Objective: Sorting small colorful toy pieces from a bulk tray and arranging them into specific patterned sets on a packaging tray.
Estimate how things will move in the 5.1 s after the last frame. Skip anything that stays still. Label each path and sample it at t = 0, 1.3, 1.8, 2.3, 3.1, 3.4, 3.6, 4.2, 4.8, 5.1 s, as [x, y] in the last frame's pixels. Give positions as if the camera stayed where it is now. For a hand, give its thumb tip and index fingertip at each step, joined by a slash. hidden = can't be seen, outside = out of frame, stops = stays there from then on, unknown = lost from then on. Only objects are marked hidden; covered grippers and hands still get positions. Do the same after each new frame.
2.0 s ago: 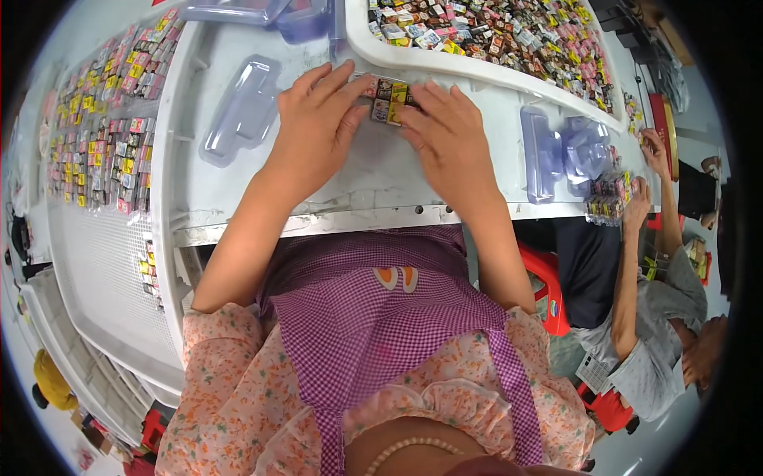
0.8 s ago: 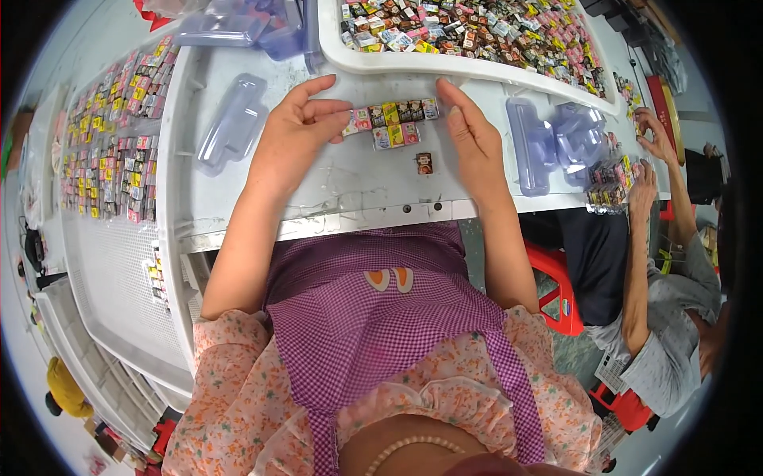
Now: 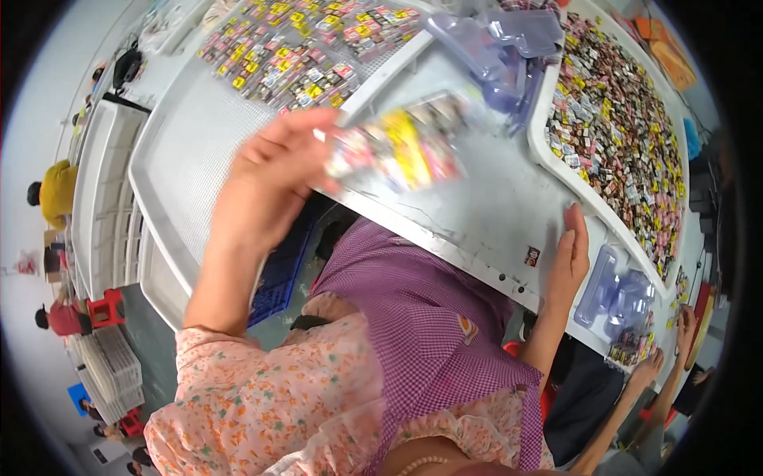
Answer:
clear blister pack filled with colorful toy pieces: [403, 143] [231, 148] [232, 164] [220, 184] [258, 201] [256, 194] stops
left hand: [318, 149]/[332, 118] [215, 122]/[225, 115] [194, 161]/[203, 148] [200, 134]/[210, 131] [295, 162]/[299, 161] [295, 127]/[297, 97] [308, 122]/[308, 89] [312, 133]/[309, 94] [292, 126]/[289, 85] [242, 205]/[224, 202]

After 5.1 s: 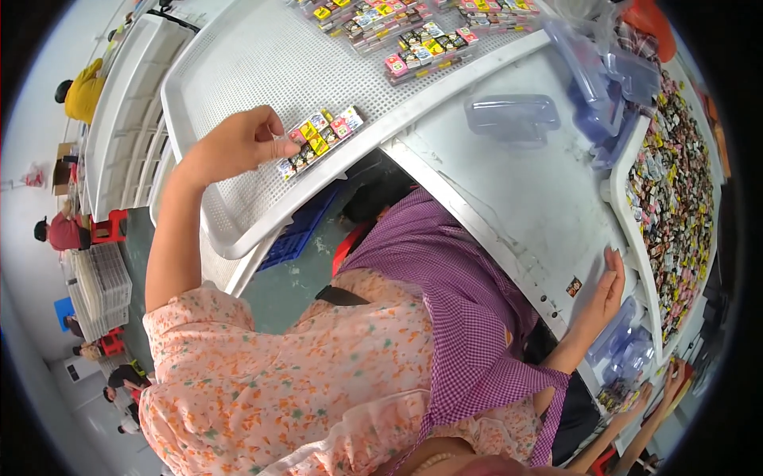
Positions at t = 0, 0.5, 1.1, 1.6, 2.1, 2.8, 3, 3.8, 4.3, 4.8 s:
clear blister pack filled with colorful toy pieces: [318, 139] [313, 137] [372, 37] [429, 42] stops
stack of bluish translucent blister trays: [513, 119] [513, 119] [513, 119] [513, 119] [513, 119] [513, 119] [513, 119] [513, 119] [527, 129] [539, 139]
left hand: [294, 149]/[270, 141] [277, 146]/[277, 127] [316, 66]/[322, 50] [392, 50]/[381, 29] [381, 43]/[375, 17] [420, 53]/[441, 22] [416, 50]/[438, 22] [477, 69]/[514, 28] [619, 180]/[635, 166] [512, 151]/[548, 131]

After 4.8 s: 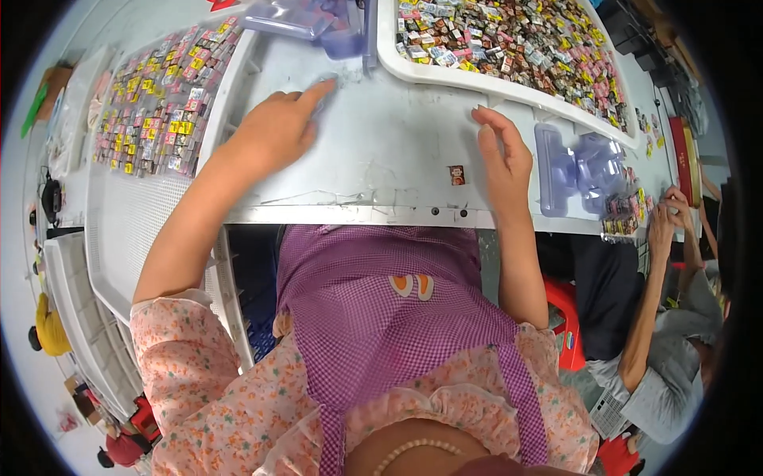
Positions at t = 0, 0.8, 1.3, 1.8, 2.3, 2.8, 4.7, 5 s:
stack of bluish translucent blister trays: [320, 101] [462, 94] [434, 145] [379, 134] [349, 120] [305, 112] [328, 98] [328, 98]
single clear blister tray: hidden hidden hidden [415, 180] [420, 137] [434, 128] [414, 161] [420, 158]
small brown toy piece: [457, 175] [457, 175] [457, 175] [457, 175] [457, 175] [459, 178] [456, 156] [465, 155]
left hand: [308, 131]/[322, 87] [448, 145]/[448, 36] [457, 227]/[417, 85] [418, 193]/[364, 85] [302, 101]/[281, 84] [290, 111]/[286, 79] [398, 199]/[410, 183] [450, 102]/[466, 60]
right hand: [482, 130]/[476, 113] [454, 138]/[471, 98] [430, 148]/[435, 131] [436, 147]/[440, 150] [443, 130]/[440, 122] [459, 192]/[463, 172] [458, 158]/[470, 158] [514, 95]/[535, 83]

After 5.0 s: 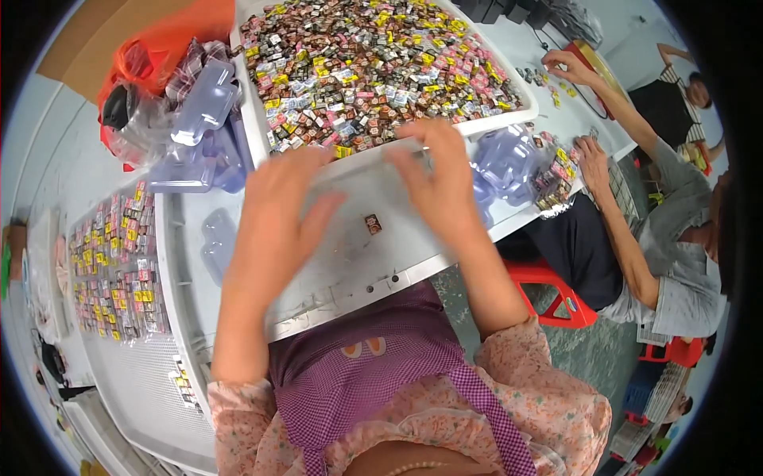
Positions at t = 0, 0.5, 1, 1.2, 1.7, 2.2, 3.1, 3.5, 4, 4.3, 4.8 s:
handful of mixed-color toy pieces: hidden hidden hidden hidden [308, 77] [294, 61] [294, 81] [270, 88] [330, 217] [328, 226] [341, 259]
handful of dark brown toy pieces: hidden hidden hidden hidden hidden hidden [375, 71] [417, 82] [378, 216] [357, 228] [365, 239]
left hand: [331, 196]/[325, 152] [307, 55]/[269, 46] [330, 15]/[304, 20] outside/[335, 11] [313, 92]/[304, 58] [306, 74]/[302, 66] [315, 84]/[312, 80] [256, 69]/[265, 63] [336, 219]/[339, 205] [335, 229]/[333, 219] [346, 260]/[343, 254]
right hand: [387, 151]/[400, 128] [373, 31]/[399, 23] [332, 3]/[337, 16] outside/[337, 14] [368, 45]/[372, 44] [368, 49]/[371, 46] [364, 81]/[364, 64] [420, 54]/[401, 59] [384, 214]/[381, 208] [367, 227]/[360, 220] [381, 235]/[361, 228]

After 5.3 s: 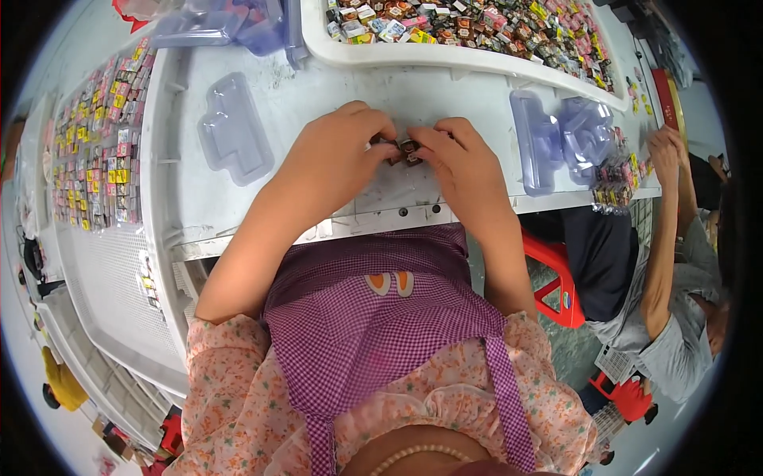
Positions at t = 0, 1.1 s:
left hand: [382, 152]/[387, 139] [364, 134]/[382, 119]

